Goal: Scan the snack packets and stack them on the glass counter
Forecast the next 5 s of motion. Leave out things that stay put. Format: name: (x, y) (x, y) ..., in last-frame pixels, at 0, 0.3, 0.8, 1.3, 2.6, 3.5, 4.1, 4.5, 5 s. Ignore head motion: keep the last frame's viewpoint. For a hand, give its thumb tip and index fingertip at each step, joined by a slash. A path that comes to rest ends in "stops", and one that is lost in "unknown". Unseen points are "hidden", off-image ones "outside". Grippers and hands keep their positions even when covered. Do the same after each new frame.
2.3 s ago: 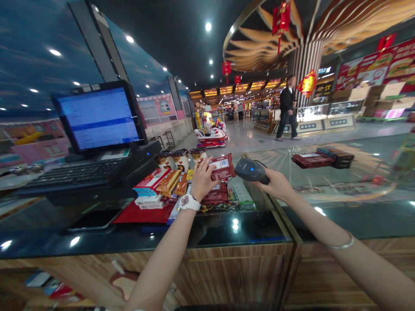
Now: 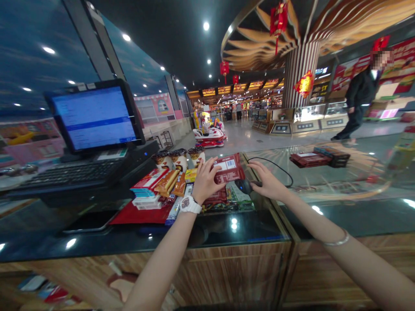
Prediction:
dark red snack packet: (227, 169) (235, 173) (243, 175) (244, 173) (315, 151) (306, 148) (308, 153) stops
left hand: (224, 182)/(222, 171) (232, 186)/(230, 175) (237, 186)/(238, 177) (234, 183)/(241, 179) (305, 159)/(310, 159) (306, 165)/(309, 157) (303, 166)/(307, 155) (307, 166)/(307, 154) (286, 169)/(288, 158)
right hand: (253, 185)/(245, 167) (248, 175)/(252, 158) (253, 171)/(256, 158) (254, 168)/(256, 157) (324, 154)/(315, 151) (321, 167)/(311, 158) (323, 167)/(315, 153) (322, 168)/(315, 151) (297, 165)/(290, 155)

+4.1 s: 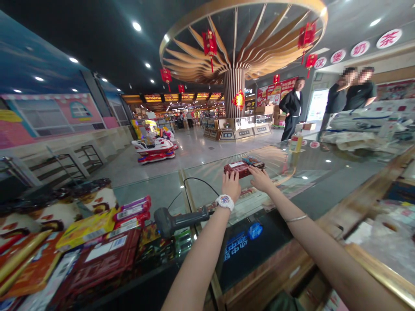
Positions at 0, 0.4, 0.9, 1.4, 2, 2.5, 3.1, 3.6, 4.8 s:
dark red snack packet: (104, 260) (104, 260) (104, 260) (104, 260) (95, 279) (106, 275) (105, 279) (94, 270) (128, 227)
left hand: (237, 184)/(239, 172) (240, 185)/(238, 172) (216, 198)/(218, 184) (131, 233)/(139, 219) (106, 273)/(104, 266) (118, 290)/(115, 254) (118, 291)/(110, 261) (110, 279)/(100, 250) (133, 237)/(134, 219)
right hand: (253, 181)/(245, 168) (251, 182)/(245, 167) (228, 189)/(222, 179) (158, 228)/(149, 212) (126, 276)/(120, 252) (126, 290)/(130, 262) (130, 286)/(122, 257) (132, 272)/(114, 229) (157, 226)/(139, 209)

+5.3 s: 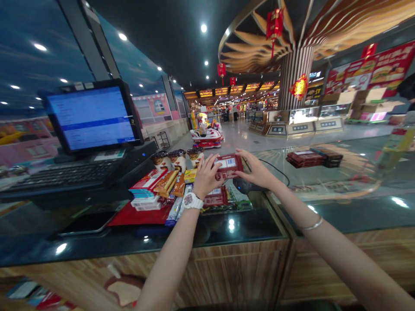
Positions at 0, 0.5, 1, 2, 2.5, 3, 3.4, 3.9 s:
black handheld barcode scanner: (243, 185) (248, 186) (247, 186) (258, 179) (259, 179) (259, 179) (256, 179) (248, 169)
right hand: (237, 174)/(233, 156) (256, 194)/(249, 176) (254, 193)/(248, 183) (262, 190)/(259, 182) (263, 190)/(260, 182) (263, 191)/(260, 183) (261, 190)/(257, 177) (255, 179)/(248, 166)

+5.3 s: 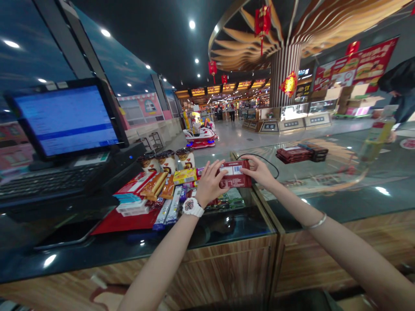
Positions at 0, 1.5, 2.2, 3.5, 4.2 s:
dark red snack packet: (233, 175) (233, 165) (281, 148) (291, 144) (293, 145)
left hand: (228, 186)/(229, 174) (224, 163)/(220, 159) (279, 158)/(282, 152) (283, 158)/(288, 148) (285, 156)/(287, 142)
right hand: (240, 170)/(240, 159) (243, 174)/(235, 172) (291, 152)/(285, 149) (301, 157)/(296, 146) (296, 157)/(293, 143)

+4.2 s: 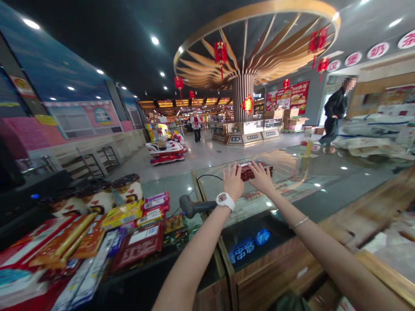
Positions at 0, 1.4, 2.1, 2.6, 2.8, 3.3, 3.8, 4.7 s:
dark red snack packet: (141, 244) (141, 244) (142, 257) (145, 254) (144, 248) (161, 212) (167, 204) (163, 206)
left hand: (240, 180)/(241, 166) (142, 250)/(140, 224) (147, 275)/(150, 238) (148, 269)/(149, 239) (148, 261)/(147, 232) (164, 221)/(162, 199) (169, 213)/(166, 199) (167, 214)/(167, 202)
right hand: (251, 179)/(248, 165) (159, 254)/(152, 231) (157, 269)/(155, 235) (164, 261)/(159, 235) (165, 253)/(158, 226) (180, 217)/(175, 197) (186, 209)/(180, 197) (180, 205)/(175, 188)

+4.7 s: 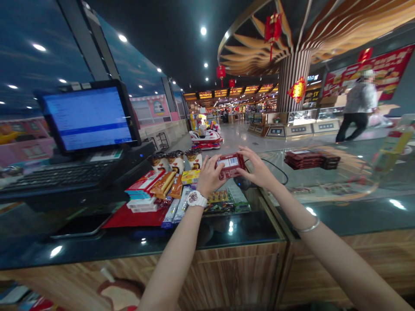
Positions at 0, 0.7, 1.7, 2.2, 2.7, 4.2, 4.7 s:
black handheld barcode scanner: (244, 182) (246, 183) (250, 172) (254, 170) (253, 170) (246, 182) (246, 182)
dark red snack packet: (230, 166) (229, 164) (225, 167) (218, 164) (217, 163) (225, 164) (228, 164)
left hand: (225, 178)/(226, 168) (224, 177)/(224, 167) (221, 177)/(221, 168) (214, 175)/(214, 166) (214, 174)/(213, 165) (221, 175)/(220, 166) (224, 175)/(223, 166)
right hand: (239, 170)/(236, 155) (255, 189)/(245, 180) (254, 180)/(250, 173) (256, 178)/(254, 171) (256, 179)/(253, 170) (257, 187)/(244, 179) (251, 176)/(245, 165)

